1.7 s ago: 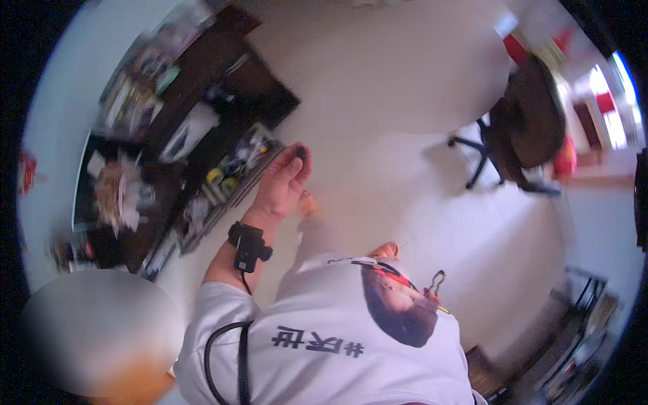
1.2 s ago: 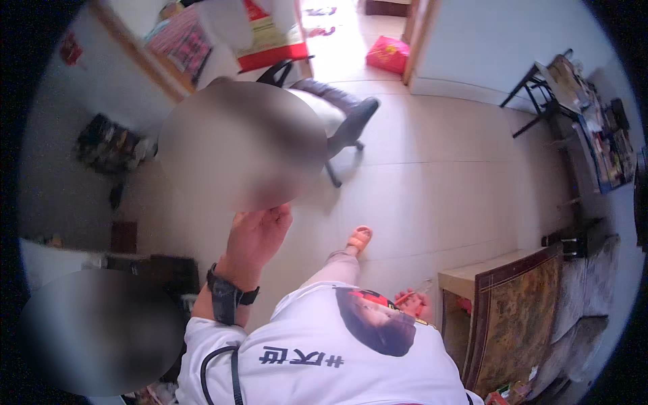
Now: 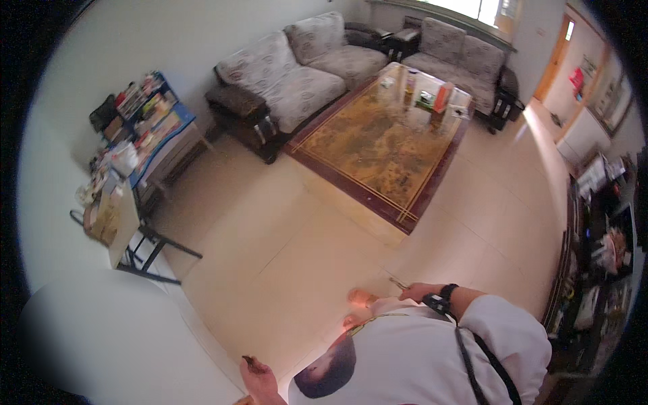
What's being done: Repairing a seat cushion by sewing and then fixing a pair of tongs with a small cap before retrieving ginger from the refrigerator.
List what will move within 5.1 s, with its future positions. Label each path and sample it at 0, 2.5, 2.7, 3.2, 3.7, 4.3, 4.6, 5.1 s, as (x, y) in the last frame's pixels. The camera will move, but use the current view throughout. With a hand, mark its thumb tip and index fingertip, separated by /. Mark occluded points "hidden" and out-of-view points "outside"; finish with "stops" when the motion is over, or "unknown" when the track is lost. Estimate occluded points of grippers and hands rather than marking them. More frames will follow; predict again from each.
small black cap with needle: (249, 360) (525, 118) (550, 109) (522, 105) (523, 92) (523, 82) (523, 77) (501, 59)
metal tongs with red handles: (401, 286) (570, 181) (572, 163) (573, 131) (562, 113) (552, 98) (537, 81) (512, 58)
left hand: (258, 363)/(258, 363) (528, 121)/(525, 121) (552, 110)/(550, 109) (527, 111)/(524, 112) (545, 92)/(542, 94) (535, 89)/(532, 90) (525, 77)/(524, 79) (510, 68)/(509, 70)
right hand: (402, 298)/(407, 300) (575, 183)/(573, 186) (574, 185)/(573, 192) (574, 132)/(575, 133) (548, 125)/(548, 125) (554, 100)/(555, 102) (546, 88)/(547, 91) (515, 58)/(515, 60)

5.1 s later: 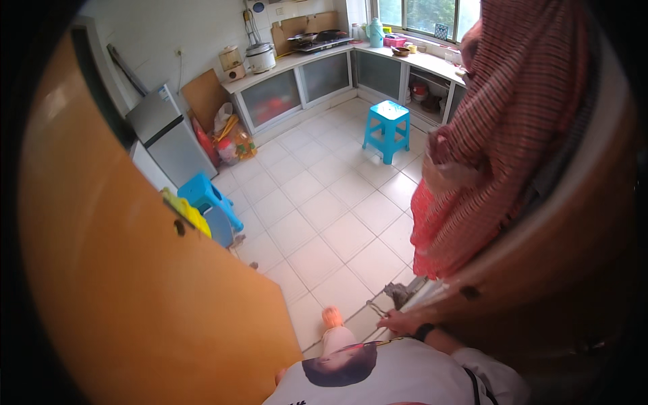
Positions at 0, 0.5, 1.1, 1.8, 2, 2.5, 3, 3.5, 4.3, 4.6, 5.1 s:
small black cap with needle: (284, 327) (262, 237) (283, 148) (300, 93) (306, 101) (323, 72) (337, 50) (335, 35) (335, 30) stops
metal tongs with red handles: (379, 312) (392, 239) (363, 139) (366, 104) (367, 97) (368, 82) hidden hidden (368, 51) stops
left hand: (299, 366)/(297, 367) (272, 238)/(270, 239) (286, 169)/(283, 172) (303, 94)/(301, 95) (308, 101)/(307, 103) (316, 83)/(316, 85) (339, 50)/(338, 51) (336, 35)/(335, 35) (335, 30)/(334, 30) stops
right hand: (381, 324)/(388, 322) (388, 247)/(395, 254) (363, 142)/(371, 146) (366, 118)/(371, 124) (367, 101)/(368, 104) (367, 80)/(373, 85) (376, 76)/(378, 80) (376, 63)/(378, 67) (369, 52)/(372, 50) stops

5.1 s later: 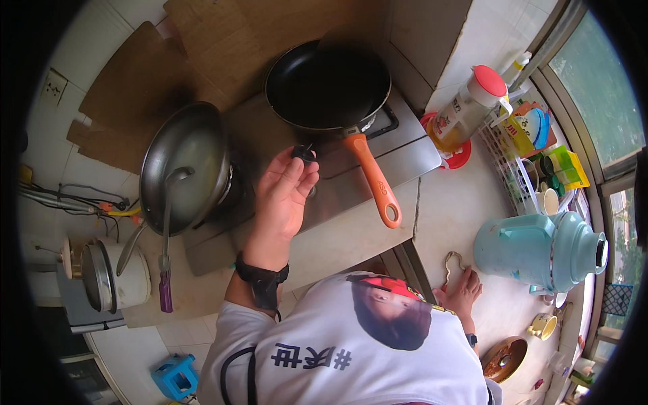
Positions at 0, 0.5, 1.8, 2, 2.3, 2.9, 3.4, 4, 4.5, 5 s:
small black cap with needle: (303, 155) (277, 169) (265, 203) (266, 197) (293, 163) (379, 189) (392, 219) (407, 228) (425, 241) (449, 301)
metal tongs with red handles: (453, 273) (458, 248) (330, 92) (332, 76) (353, 98) (417, 244) (417, 267) (485, 247) (489, 269) (471, 350)
left hand: (299, 160)/(302, 148) (268, 170)/(280, 164) (260, 206)/(267, 196) (259, 203)/(265, 192) (282, 167)/(294, 157) (370, 186)/(382, 189) (390, 223)/(393, 207) (404, 242)/(409, 207) (427, 259)/(431, 226) (441, 313)/(459, 294)
right hand: (441, 291)/(473, 267) (453, 256)/(474, 241) (350, 98)/(343, 96) (351, 89)/(340, 87) (360, 122)/(349, 109) (430, 225)/(437, 229) (435, 247)/(441, 252) (472, 277)/(476, 248) (491, 286)/(491, 263) (468, 361)/(477, 345)

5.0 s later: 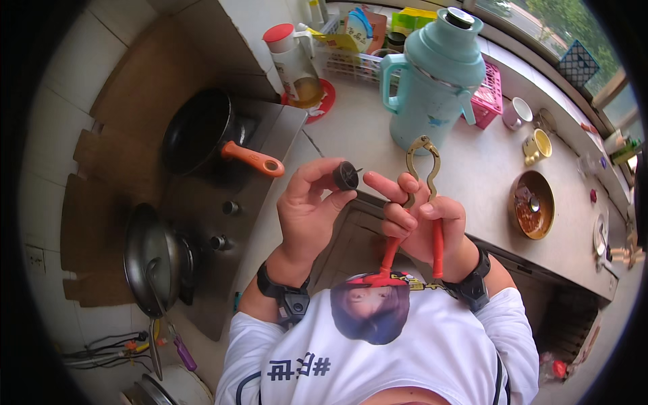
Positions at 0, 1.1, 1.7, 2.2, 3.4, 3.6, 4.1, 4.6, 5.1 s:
small black cap with needle: (345, 176) outside outside hidden hidden hidden hidden hidden hidden
metal tongs with red handles: (421, 197) outside hidden hidden hidden hidden hidden hidden hidden
left hand: (355, 193)/(343, 163) outside unknown
right hand: (433, 210)/(422, 188) outside unknown

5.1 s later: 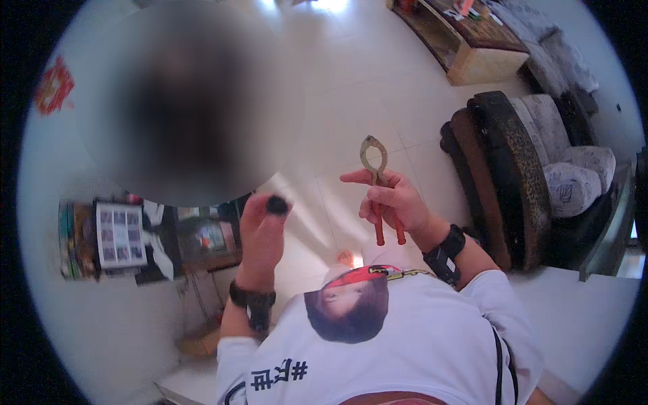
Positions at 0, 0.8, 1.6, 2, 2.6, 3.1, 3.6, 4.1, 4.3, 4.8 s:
small black cap with needle: (276, 206) outside outside (222, 21) (249, 36) (258, 23) (319, 34) (350, 120) (381, 126) (438, 320)
metal tongs with red handles: (379, 184) outside outside (251, 14) (237, 45) hidden hidden hidden hidden hidden
left hand: (275, 214)/(272, 195) outside outside (221, 20)/(219, 24) (249, 35)/(249, 37) (258, 21)/(258, 24) (319, 31)/(316, 35) (354, 115)/(346, 118) (383, 125)/(377, 127) (434, 324)/(437, 323)
right hand: (371, 192)/(355, 180) outside outside (256, 12)/(252, 9) (238, 45)/(240, 37) (239, 34)/(242, 39) (191, 57)/(197, 63) (185, 171)/(185, 181) (180, 245)/(169, 252) (213, 304)/(210, 304)

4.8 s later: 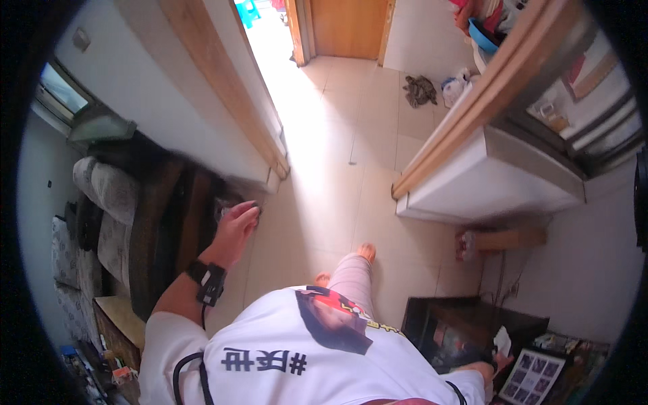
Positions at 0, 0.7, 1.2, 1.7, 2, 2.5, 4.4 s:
small black cap with needle: (254, 209) (321, 17) outside (240, 17) (223, 7) (207, 6) outside
left hand: (259, 209)/(259, 204) (320, 17)/(322, 18) outside (238, 17)/(240, 17) (222, 6)/(223, 8) (206, 6)/(208, 7) outside
right hand: (485, 308)/(487, 310) (402, 69)/(401, 69) (396, 67)/(398, 68) (303, 20)/(303, 23) (292, 15)/(293, 17) (274, 0)/(275, 2) outside

